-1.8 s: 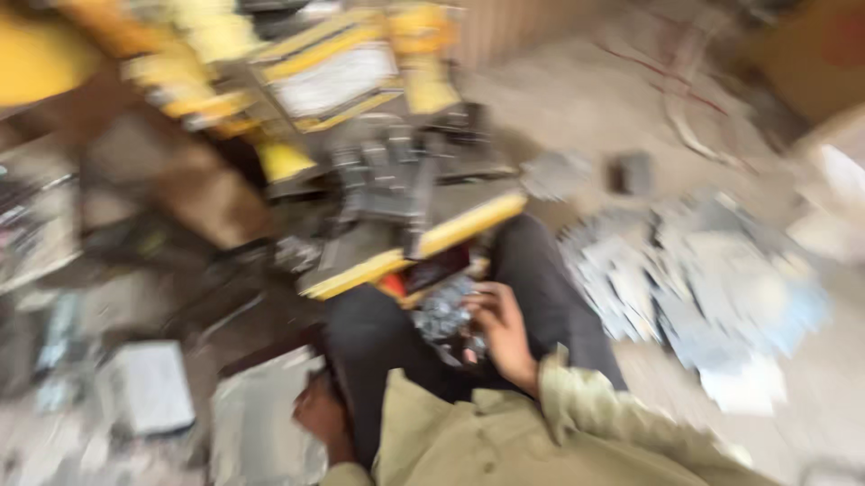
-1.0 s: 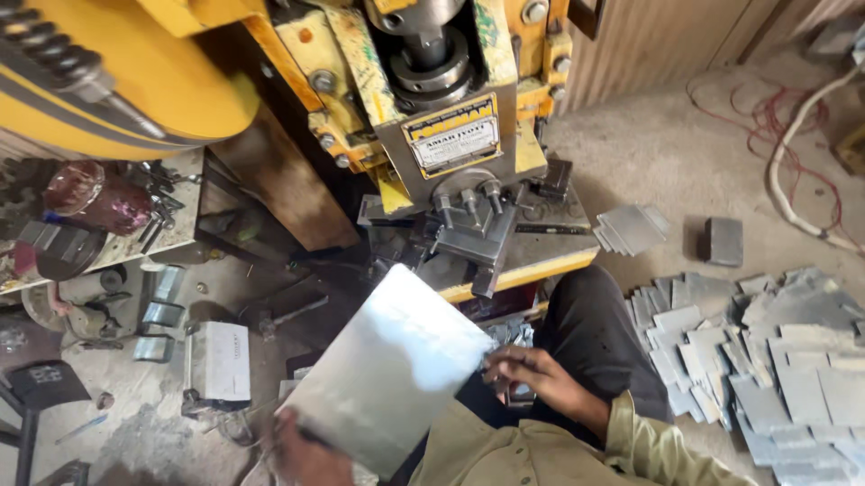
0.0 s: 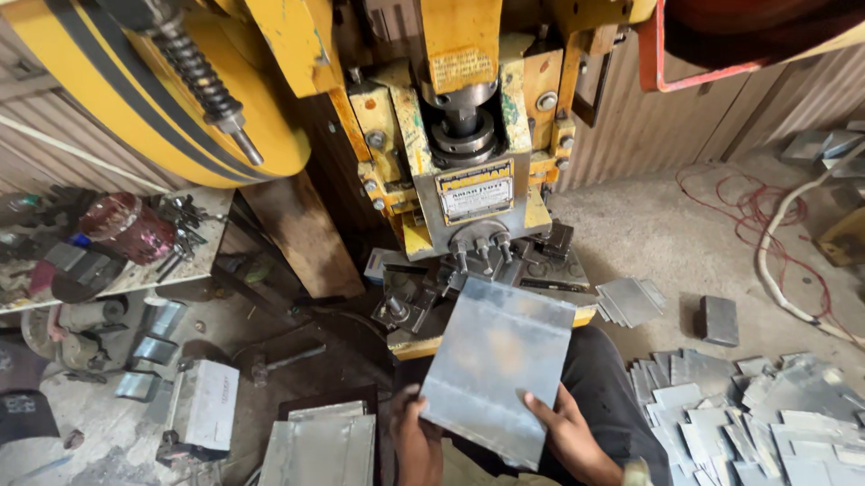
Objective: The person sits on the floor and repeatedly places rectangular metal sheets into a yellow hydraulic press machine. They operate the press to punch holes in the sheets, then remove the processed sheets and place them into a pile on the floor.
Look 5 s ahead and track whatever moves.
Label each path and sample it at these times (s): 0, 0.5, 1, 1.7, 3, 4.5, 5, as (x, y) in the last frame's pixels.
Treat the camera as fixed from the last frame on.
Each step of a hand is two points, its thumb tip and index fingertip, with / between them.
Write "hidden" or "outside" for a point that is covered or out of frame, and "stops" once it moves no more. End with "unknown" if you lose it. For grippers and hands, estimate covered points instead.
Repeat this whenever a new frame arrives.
rectangular metal sheet: (497, 370) (495, 354) (498, 389) (493, 362) (499, 363) (504, 400) (498, 351)
left hand: (420, 403)/(416, 388) (488, 439)/(499, 388) (475, 428)/(491, 405) (488, 401)/(489, 387) (498, 459)/(504, 408) (474, 461)/(470, 444) (480, 394)/(480, 382)
right hand: (531, 396)/(528, 376) (534, 367)/(527, 356) (562, 387)/(535, 375) (537, 355)/(530, 346) (538, 389)/(534, 380) (548, 430)/(539, 414) (542, 353)/(534, 339)

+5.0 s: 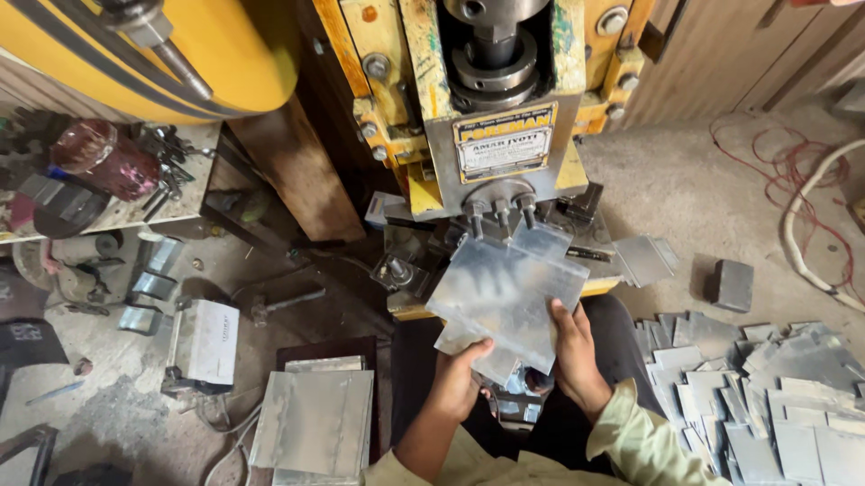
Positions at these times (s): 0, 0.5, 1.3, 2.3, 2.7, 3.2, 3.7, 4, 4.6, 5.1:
rectangular metal sheet: (508, 300) (519, 309) hidden (821, 436) stops
rectangular metal sheet: (314, 418) (314, 418) (315, 433) (509, 341) (508, 320) (511, 347) (496, 328) (501, 312) (512, 372) (510, 311)
left hand: (485, 342)/(485, 328) (477, 344)/(486, 330) (374, 405)/(368, 390) (394, 373)/(390, 359) (490, 408)/(502, 367) (481, 402)/(491, 361) (482, 377)/(476, 357) (485, 345)/(488, 337) (471, 431)/(482, 399) (517, 446)/(517, 378)
right hand: (555, 303)/(547, 286) (572, 316)/(565, 305) (694, 362)/(711, 350) (541, 382)/(540, 357) (550, 330)/(542, 316) (567, 339)/(542, 331) (547, 334)/(549, 312) (571, 312)/(558, 296) (555, 384)/(572, 354) (547, 330)/(546, 316)

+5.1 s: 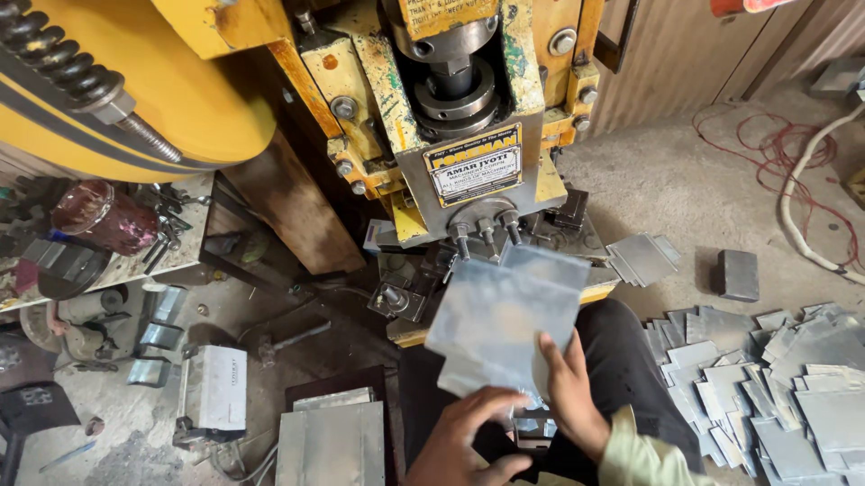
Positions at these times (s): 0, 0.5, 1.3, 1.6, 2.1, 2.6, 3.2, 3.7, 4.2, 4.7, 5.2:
rectangular metal sheet: (507, 324) (506, 308) (512, 337) (507, 317) (539, 326) hidden hidden (815, 476) stops
rectangular metal sheet: (331, 447) (331, 447) (331, 447) (331, 447) (331, 447) (330, 471) (315, 476) (403, 386) (502, 354) (506, 327) (494, 379)
left hand: (524, 463)/(518, 393) (497, 360)/(512, 333) (500, 402)/(492, 372) (492, 367)/(489, 347) (457, 372)/(469, 350) (385, 432)/(370, 413) (339, 451)/(339, 440) (305, 443)/(303, 438) (412, 419)/(382, 406) (477, 383)/(496, 341) (480, 437)/(474, 412)
right hand: (547, 339)/(545, 325) (544, 318)/(541, 303) (558, 348)/(550, 331) (550, 316)/(540, 308) (583, 344)/(585, 320) (737, 382)/(738, 368) (657, 352)/(670, 344) (550, 419)/(534, 405) (551, 378)/(548, 358) (551, 335)/(543, 317) (541, 397)/(532, 380)

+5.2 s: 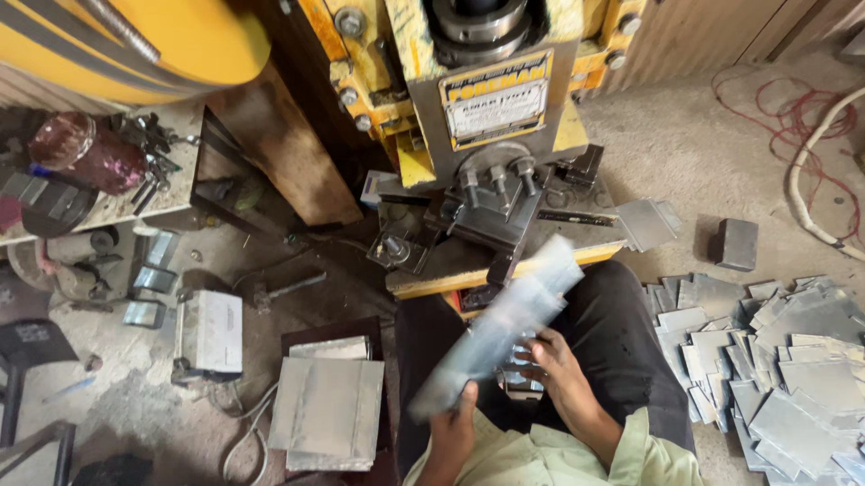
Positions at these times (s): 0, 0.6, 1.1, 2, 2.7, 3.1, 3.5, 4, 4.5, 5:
rectangular metal sheet: (496, 328) (503, 277) (498, 278) (514, 259) (514, 312) (512, 269) (510, 270) (680, 277) (752, 337) (848, 417)
rectangular metal sheet: (326, 406) (326, 406) (326, 406) (326, 406) (326, 406) (326, 406) (326, 406) (331, 399) (310, 384) (524, 321)
left hand: (478, 383)/(472, 360) (496, 325)/(503, 307) (498, 331)/(507, 313) (487, 345)/(509, 291) (490, 373)/(485, 354) (498, 317)/(505, 302) (499, 312)/(500, 291) (398, 380)/(364, 360) (283, 412)/(274, 403) (449, 370)/(435, 351)
right hand: (541, 348)/(532, 332) (561, 271)/(555, 252) (583, 287)/(572, 241) (544, 265)/(546, 249) (551, 337)/(544, 323) (554, 269)/(542, 261) (558, 267)/(546, 260) (740, 318)/(738, 298) (689, 316)/(695, 315) (557, 360)/(550, 341)

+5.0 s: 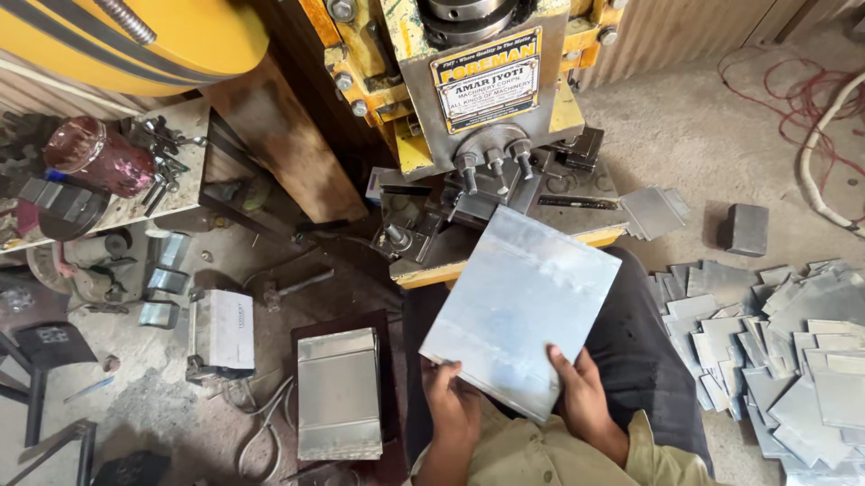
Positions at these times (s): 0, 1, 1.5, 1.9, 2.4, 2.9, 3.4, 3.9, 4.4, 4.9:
rectangular metal sheet: (520, 311) (504, 293) (497, 293) (500, 269) (495, 265) (525, 311) (513, 251) (514, 252) (525, 320) (498, 254)
left hand: (450, 364)/(437, 345) (474, 330)/(505, 311) (484, 338)/(479, 320) (483, 302)/(485, 287) (490, 291)/(489, 273) (476, 396)/(503, 344) (491, 330)/(509, 277) (491, 294)/(513, 272) (508, 378)/(505, 347) (492, 311)/(499, 289)
right hand: (557, 351)/(550, 333) (584, 284)/(550, 274) (556, 296)/(547, 280) (583, 262)/(564, 254) (561, 270)/(566, 221) (572, 322)/(579, 303) (547, 250)/(545, 235) (581, 250)/(556, 236) (572, 328)/(567, 311) (554, 255)/(549, 239)

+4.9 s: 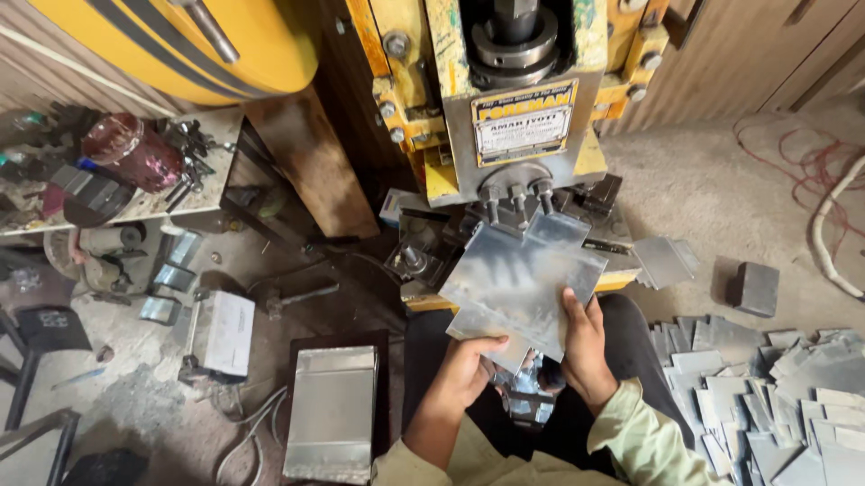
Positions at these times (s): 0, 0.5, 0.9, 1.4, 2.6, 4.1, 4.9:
rectangular metal sheet: (523, 288) (582, 301) hidden hidden hidden hidden hidden
rectangular metal sheet: (331, 410) (331, 410) (331, 410) (323, 410) (535, 295) (533, 290) (575, 320)
left hand: (503, 343)/(510, 322) (465, 339)/(464, 314) (359, 388)/(311, 382) (312, 372)/(277, 385) (438, 326)/(430, 299) (407, 331)/(414, 309) (498, 333)/(497, 320)
right hand: (568, 295)/(564, 278) (618, 333)/(625, 300) (670, 377)/(674, 356) (718, 381)/(722, 375) (563, 327)/(562, 304) (575, 311)/(572, 294) (681, 305)/(629, 300)

